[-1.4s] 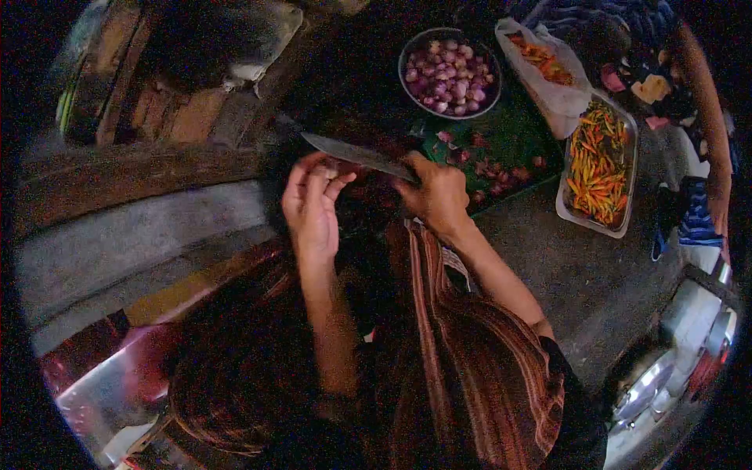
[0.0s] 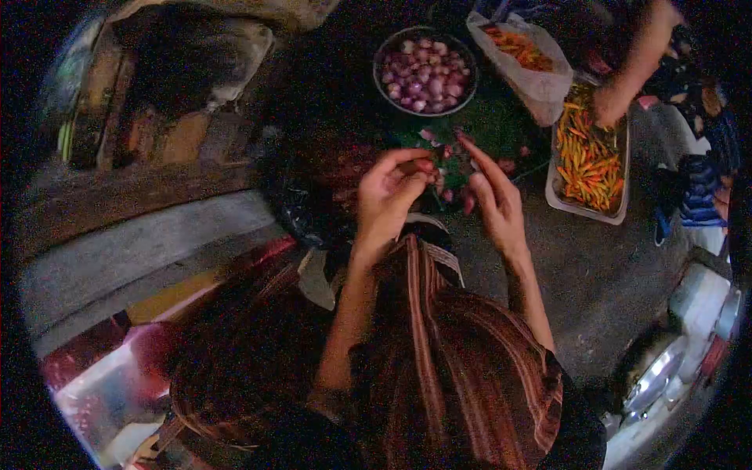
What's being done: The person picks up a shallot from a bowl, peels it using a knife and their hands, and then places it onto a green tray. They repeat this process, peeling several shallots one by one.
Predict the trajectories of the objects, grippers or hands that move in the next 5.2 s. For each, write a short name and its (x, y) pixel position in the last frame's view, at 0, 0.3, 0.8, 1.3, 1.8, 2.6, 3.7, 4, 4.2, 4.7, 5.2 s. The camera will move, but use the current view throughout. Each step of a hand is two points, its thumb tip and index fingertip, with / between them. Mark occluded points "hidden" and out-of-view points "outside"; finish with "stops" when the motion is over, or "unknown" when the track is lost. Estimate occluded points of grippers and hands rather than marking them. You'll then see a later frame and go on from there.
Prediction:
kitchen knife: (458, 139) (351, 145) (326, 165) (338, 154) (319, 174) (342, 144) (316, 167) (316, 165) (325, 160) (339, 146) (335, 151)
small purple shallot: (424, 167) (353, 171) (336, 181) (343, 177) (334, 175) (336, 176) (328, 177) (331, 178) (335, 176) (338, 174) (333, 178)
left hand: (423, 173)/(423, 155) (357, 179)/(347, 162) (345, 185)/(335, 166) (343, 187)/(334, 177) (342, 182)/(334, 162) (331, 180)/(329, 167) (328, 184)/(320, 173) (331, 185)/(325, 178) (336, 185)/(329, 175) (334, 179)/(330, 165) (326, 181)/(323, 168)
right hand: (473, 177)/(467, 150) (395, 187)/(381, 168) (372, 195)/(362, 165) (369, 189)/(361, 180) (361, 194)/(351, 176) (374, 170)/(370, 173) (353, 187)/(342, 168) (354, 187)/(346, 173) (357, 186)/(349, 175) (368, 176)/(365, 179) (363, 177)/(372, 159)

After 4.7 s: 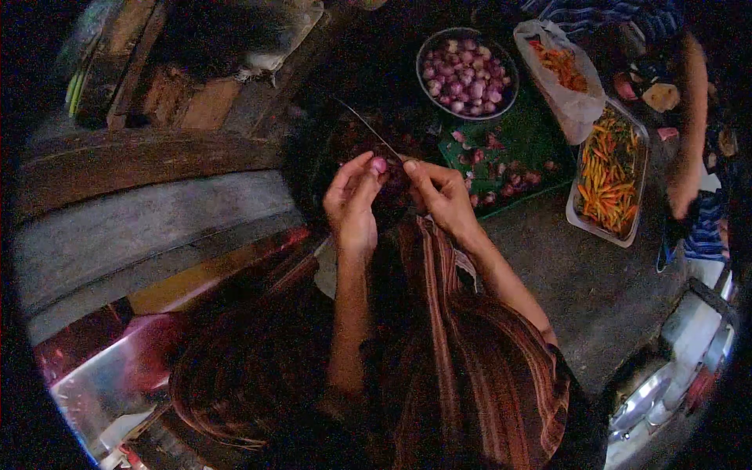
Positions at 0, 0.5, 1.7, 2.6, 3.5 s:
kitchen knife: (380, 137) (377, 141) (357, 165) (361, 167) (378, 153)
right hand: (408, 172)/(402, 174) (405, 172)/(413, 155) (397, 191)/(389, 161) (402, 191)/(391, 161) (416, 178)/(401, 168)

